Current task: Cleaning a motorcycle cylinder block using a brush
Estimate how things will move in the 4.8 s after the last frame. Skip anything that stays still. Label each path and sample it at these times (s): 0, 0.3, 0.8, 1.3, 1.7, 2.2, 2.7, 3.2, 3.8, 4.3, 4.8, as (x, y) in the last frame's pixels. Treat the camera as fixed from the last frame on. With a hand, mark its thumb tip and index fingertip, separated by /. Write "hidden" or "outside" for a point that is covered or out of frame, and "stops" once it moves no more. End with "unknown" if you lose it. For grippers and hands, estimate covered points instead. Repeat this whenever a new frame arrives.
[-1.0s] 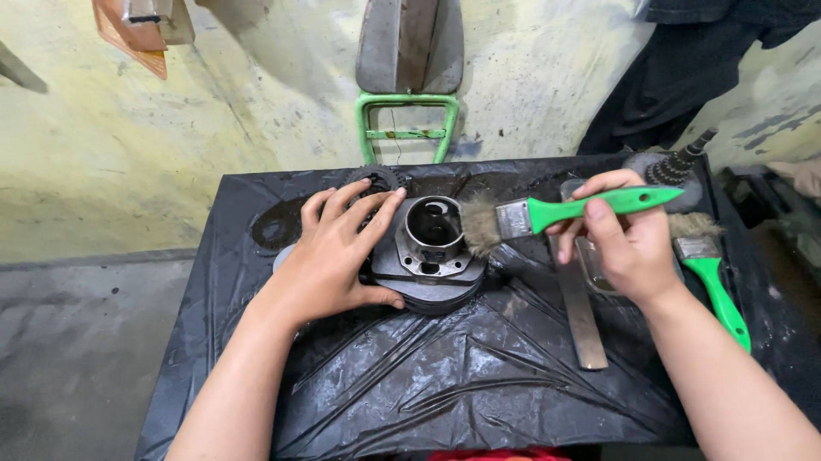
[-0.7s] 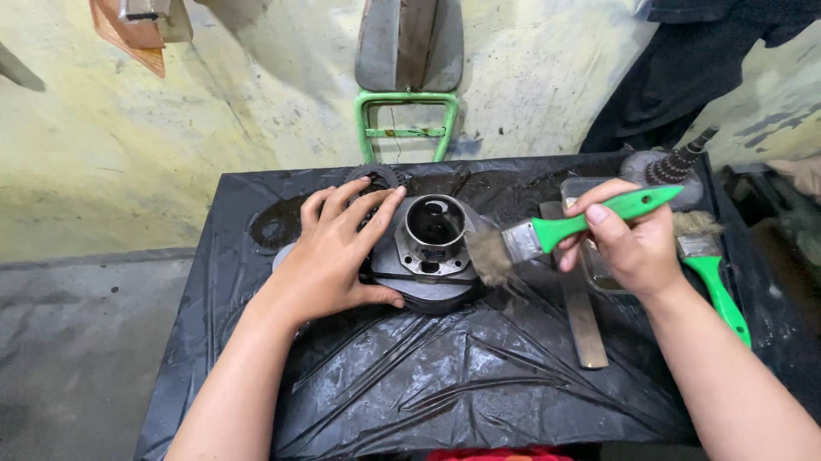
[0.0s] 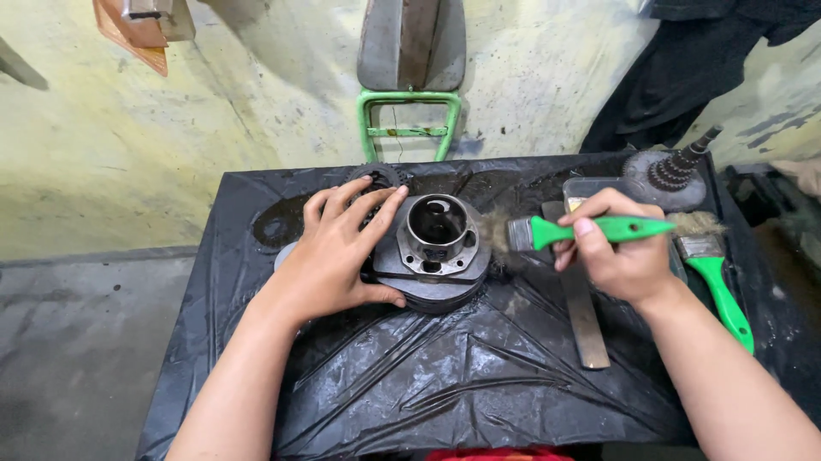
green-handled paintbrush: (573, 232) (578, 232) (573, 221) (570, 233) (572, 240) (568, 271) (567, 255) (564, 245) (541, 290) (563, 268) (569, 253)
left hand: (406, 309)/(402, 192) (406, 309)/(402, 192) (404, 309)/(402, 193) (404, 310)/(402, 193) (404, 311)/(403, 193) (403, 310)/(403, 193) (406, 310)/(398, 191) (407, 311)/(396, 191) (415, 315)/(399, 184) (442, 324)/(401, 182) (432, 243)/(425, 233)
right hand: (575, 219)/(568, 226) (582, 219)/(572, 224) (577, 223)/(569, 212) (576, 247)/(567, 230) (582, 247)/(567, 245) (575, 277)/(562, 275) (573, 258)/(560, 248) (570, 245)/(564, 239) (545, 293)/(539, 289) (565, 271)/(559, 265) (576, 247)/(572, 249)

